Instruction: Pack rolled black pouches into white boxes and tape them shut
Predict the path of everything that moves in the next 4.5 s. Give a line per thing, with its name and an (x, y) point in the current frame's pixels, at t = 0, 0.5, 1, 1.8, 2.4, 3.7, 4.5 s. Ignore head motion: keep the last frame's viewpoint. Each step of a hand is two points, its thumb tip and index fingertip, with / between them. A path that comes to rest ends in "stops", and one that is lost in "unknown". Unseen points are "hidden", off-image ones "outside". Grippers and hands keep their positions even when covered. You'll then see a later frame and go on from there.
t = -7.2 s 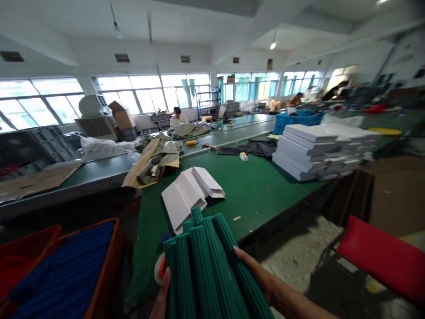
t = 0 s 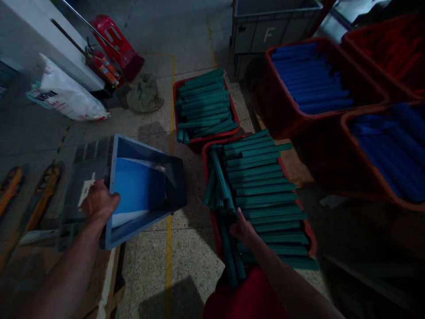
bundle of green ribbed rolls: (220, 188) (221, 186) (222, 181) (220, 182) (224, 213) (241, 244) hidden
grey-blue plastic crate: (123, 191) (136, 179) (136, 179) (136, 179) (136, 179) (136, 179) hidden
left hand: (116, 195)/(102, 183) (184, 173)/(169, 164) (225, 179)/(210, 175) (220, 179)/(218, 179) (221, 211)/(216, 205) (246, 258)/(232, 229) unknown
right hand: (238, 209)/(235, 219) (241, 205)/(232, 203) (231, 200)/(228, 200) (231, 187)/(224, 191) (237, 245)/(236, 227) (274, 264)/(252, 249) unknown

